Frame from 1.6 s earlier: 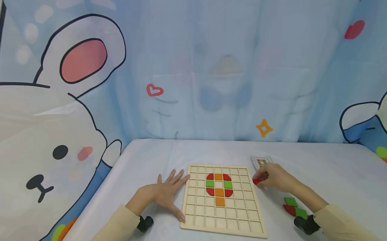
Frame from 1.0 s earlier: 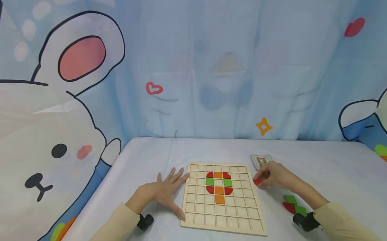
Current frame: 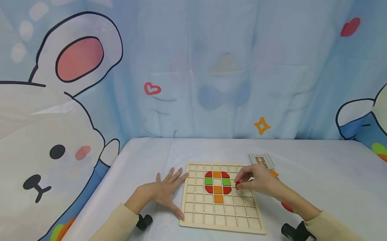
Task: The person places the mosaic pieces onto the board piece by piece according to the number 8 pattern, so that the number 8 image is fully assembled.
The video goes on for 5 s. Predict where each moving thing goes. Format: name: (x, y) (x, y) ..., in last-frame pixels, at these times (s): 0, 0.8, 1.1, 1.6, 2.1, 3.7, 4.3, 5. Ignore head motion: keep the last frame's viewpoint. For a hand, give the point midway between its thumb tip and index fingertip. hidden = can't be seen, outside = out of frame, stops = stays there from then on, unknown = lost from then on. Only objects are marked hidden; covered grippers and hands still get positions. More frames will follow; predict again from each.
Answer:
red quarter-circle piece: (238, 184) (209, 198) stops
right hand: (245, 184) (216, 193) stops

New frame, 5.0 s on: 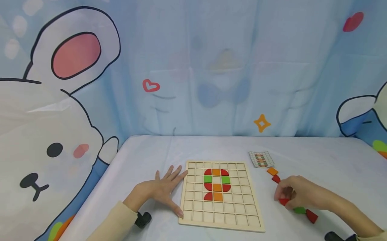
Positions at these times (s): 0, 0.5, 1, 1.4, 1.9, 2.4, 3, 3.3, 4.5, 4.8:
red quarter-circle piece: (284, 201) (273, 196) (259, 192) (251, 190) (232, 196) (229, 197) stops
right hand: (288, 201) (279, 197) (263, 192) (255, 192) (238, 193) (234, 193) (233, 193) (233, 194) (258, 192) (287, 189)

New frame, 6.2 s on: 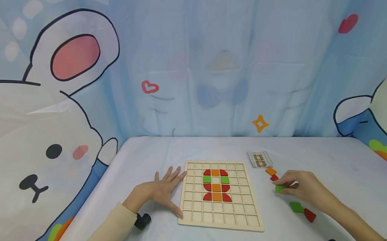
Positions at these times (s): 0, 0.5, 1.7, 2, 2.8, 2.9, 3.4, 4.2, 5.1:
green square piece: (280, 189) (230, 196) (207, 206) stops
right hand: (284, 187) (236, 193) (213, 203) (214, 203) (215, 203) (215, 203) (215, 203) (277, 203) (300, 205)

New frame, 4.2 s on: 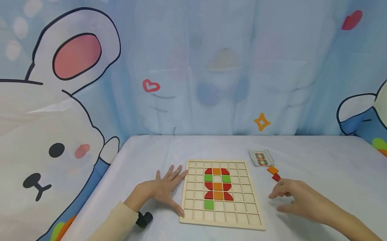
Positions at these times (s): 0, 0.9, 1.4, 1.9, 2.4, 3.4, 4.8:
green square piece: hidden (299, 205) (295, 202) (256, 199) (231, 205) stops
right hand: (279, 202) (302, 204) (297, 200) (262, 196) (237, 201) (236, 202) (275, 177)

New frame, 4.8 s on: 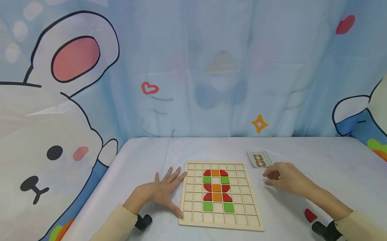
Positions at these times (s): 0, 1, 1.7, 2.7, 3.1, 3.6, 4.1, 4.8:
orange square piece: hidden (272, 171) (279, 170) (279, 171) (263, 173) (222, 206) (219, 217) (219, 218)
right hand: (273, 178) (279, 170) (285, 166) (285, 169) (269, 171) (229, 203) (225, 213) (225, 213)

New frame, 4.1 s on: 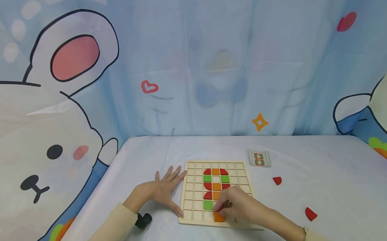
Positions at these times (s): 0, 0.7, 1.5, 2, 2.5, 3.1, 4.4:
red quarter-circle piece: (278, 180) (278, 180) (278, 180) (278, 180) (277, 179) (273, 180) (264, 181)
right hand: (226, 212) (225, 212) (229, 213) (256, 198) (281, 178) (280, 179) (269, 183)

